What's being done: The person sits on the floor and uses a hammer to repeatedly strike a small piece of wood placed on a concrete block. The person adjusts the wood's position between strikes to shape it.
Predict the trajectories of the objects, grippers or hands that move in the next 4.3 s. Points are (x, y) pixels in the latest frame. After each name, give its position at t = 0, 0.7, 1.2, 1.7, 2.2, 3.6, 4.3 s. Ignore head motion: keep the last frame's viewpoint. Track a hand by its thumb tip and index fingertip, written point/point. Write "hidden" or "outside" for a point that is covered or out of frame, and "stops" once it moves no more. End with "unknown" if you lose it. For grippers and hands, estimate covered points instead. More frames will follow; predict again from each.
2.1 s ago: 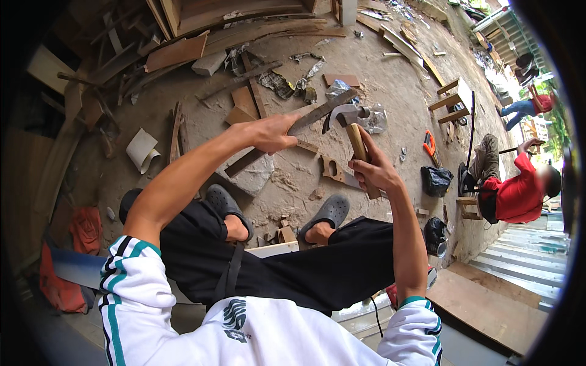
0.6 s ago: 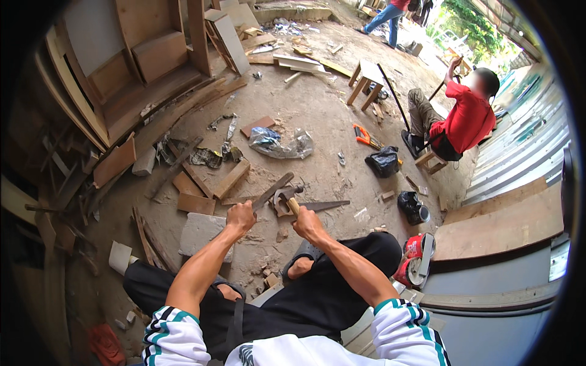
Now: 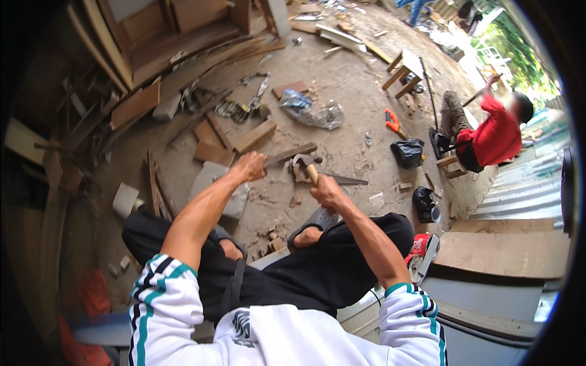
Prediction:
narrow dark wooden slat: (273, 160) (269, 144) (302, 159) (318, 160) (333, 145) (270, 148) (252, 121)
claw hammer with wooden handle: (313, 175) (329, 179) (338, 186) (378, 183) (375, 173) (308, 147) (316, 164)
left hand: (259, 170)/(257, 165) (287, 150)/(281, 155) (317, 169)/(312, 173) (326, 165)/(322, 168) (343, 149)/(337, 154) (285, 160)/(277, 156) (267, 134)/(260, 134)
right hand: (319, 190)/(320, 186) (326, 194)/(332, 189) (341, 198)/(347, 194) (370, 192)/(381, 194) (367, 179)/(374, 180) (304, 161)/(313, 142) (308, 173)/(313, 168)

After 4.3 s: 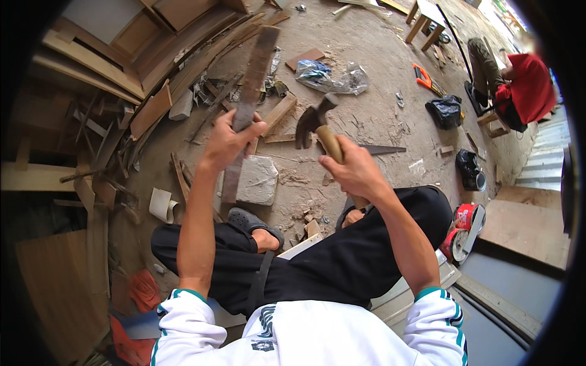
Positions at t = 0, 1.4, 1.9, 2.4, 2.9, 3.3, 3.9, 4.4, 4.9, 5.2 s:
narrow dark wooden slat: (245, 112) (251, 157) (262, 185) (255, 185) (257, 186) stops
claw hammer with wooden handle: (331, 145) (340, 132) (317, 181) (290, 174) (287, 175) (296, 180) stops
left hand: (265, 122)/(259, 123) (259, 157)/(251, 146) (272, 184)/(265, 179) (268, 182)/(258, 172) (270, 186)/(264, 181) stops
right hand: (322, 157)/(330, 149) (335, 122)/(336, 131) (310, 185)/(316, 181) (284, 177)/(290, 170) (281, 180)/(284, 170) (289, 185)/(292, 173) (292, 182)/(293, 171) (293, 183)/(295, 173) (292, 172)/(296, 179) (294, 172)/(295, 180)

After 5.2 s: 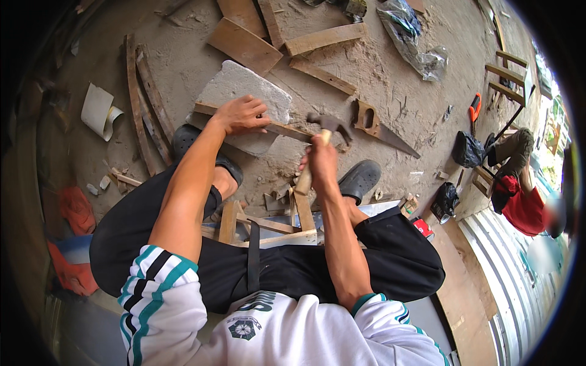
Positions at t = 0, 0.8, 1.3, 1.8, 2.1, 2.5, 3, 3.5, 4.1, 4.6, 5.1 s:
claw hammer with wooden handle: (319, 148) (304, 153) (303, 152) (321, 150) (319, 145) (320, 143) (339, 156) (340, 181) (329, 135) (338, 134) (335, 157)
left hand: (263, 130)/(263, 121) (259, 132)/(259, 122) (259, 132)/(258, 121) (260, 128)/(260, 118) (260, 129)/(260, 118) (259, 128)/(260, 118) (258, 129)/(259, 116) (258, 127)/(261, 112) (269, 95)/(258, 71) (265, 94)/(257, 71) (264, 93)/(259, 69)
right hand: (315, 134)/(310, 143) (302, 138)/(297, 147) (298, 138)/(295, 147) (322, 136)/(316, 141) (314, 130)/(308, 138) (319, 128)/(313, 137) (336, 141)/(331, 149) (336, 170)/(332, 178) (322, 126)/(322, 133) (331, 124)/(329, 132) (332, 145)/(327, 153)

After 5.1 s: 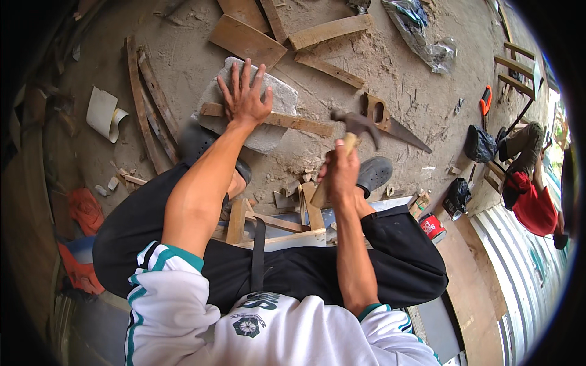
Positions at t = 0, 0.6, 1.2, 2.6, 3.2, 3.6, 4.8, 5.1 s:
narrow dark wooden slat: (267, 118) (268, 116) (273, 113) (280, 113) (278, 111) (285, 110) (374, 181) (382, 174)
claw hammer with wooden handle: (343, 152) (341, 163) (330, 155) (321, 147) (324, 143) (334, 154) (376, 273) (389, 266)
left hand: (269, 89)/(262, 65) (268, 123)/(271, 100) (281, 99)/(275, 77) (280, 91)/(277, 62) (281, 91)/(279, 61) (286, 88)/(282, 61) (338, 201)/(351, 175) (338, 206)/(342, 175)
right hand: (340, 140)/(335, 147) (340, 151)/(335, 158) (326, 149)/(326, 155) (311, 147)/(319, 141) (313, 144)/(324, 136) (325, 156)/(333, 154) (368, 289)/(367, 270) (379, 286)/(376, 256)

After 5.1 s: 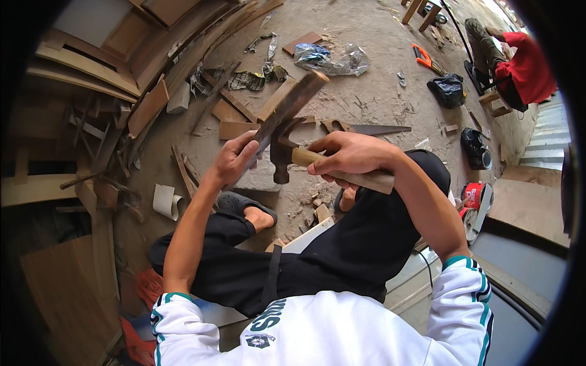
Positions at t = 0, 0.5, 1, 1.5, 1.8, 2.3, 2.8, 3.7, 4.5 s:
narrow dark wooden slat: (277, 122) (288, 108) (297, 119) (305, 121) (309, 113) (309, 116) (287, 104) (345, 91) (352, 97)
claw hammer with wooden handle: (319, 162) (325, 153) (326, 158) (328, 158) (332, 151) (330, 153) (328, 144) (381, 141) (407, 132)
left hand: (255, 140)/(267, 138) (267, 130)/(261, 144) (281, 130)/(273, 142) (293, 125)/(282, 137) (299, 117)/(287, 129) (302, 118)/(287, 133) (284, 95)/(283, 118) (367, 110)/(357, 108) (363, 104)/(357, 109)
right hand: (312, 174)/(314, 169) (319, 164)/(319, 164) (314, 161)/(318, 167) (319, 159)/(320, 165) (322, 152)/(322, 156) (321, 154)/(322, 157) (320, 137)/(321, 139) (383, 157)/(382, 141) (411, 145)/(411, 142)

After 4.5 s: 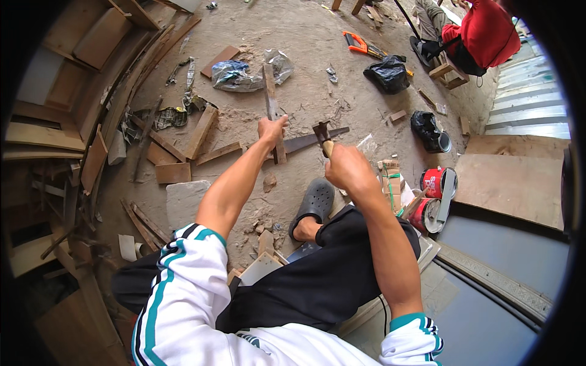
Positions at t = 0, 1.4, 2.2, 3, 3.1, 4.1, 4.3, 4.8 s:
narrow dark wooden slat: (274, 113) (168, 203) (196, 209) (200, 206) stops
claw hammer with wooden handle: (330, 149) (212, 188) (222, 176) (240, 189) (239, 190) (236, 185) (240, 198) (241, 194)
left hand: (287, 118)/(282, 124) (154, 189)/(166, 193) (209, 204)/(200, 191) (195, 182)/(184, 179) stops
right hand: (335, 165)/(337, 159) (199, 203)/(210, 191) (216, 185)/(221, 176) (231, 192)/(240, 191) (230, 193)/(238, 189) (227, 192)/(231, 192) (233, 202)/(237, 197) (234, 197)/(240, 194)

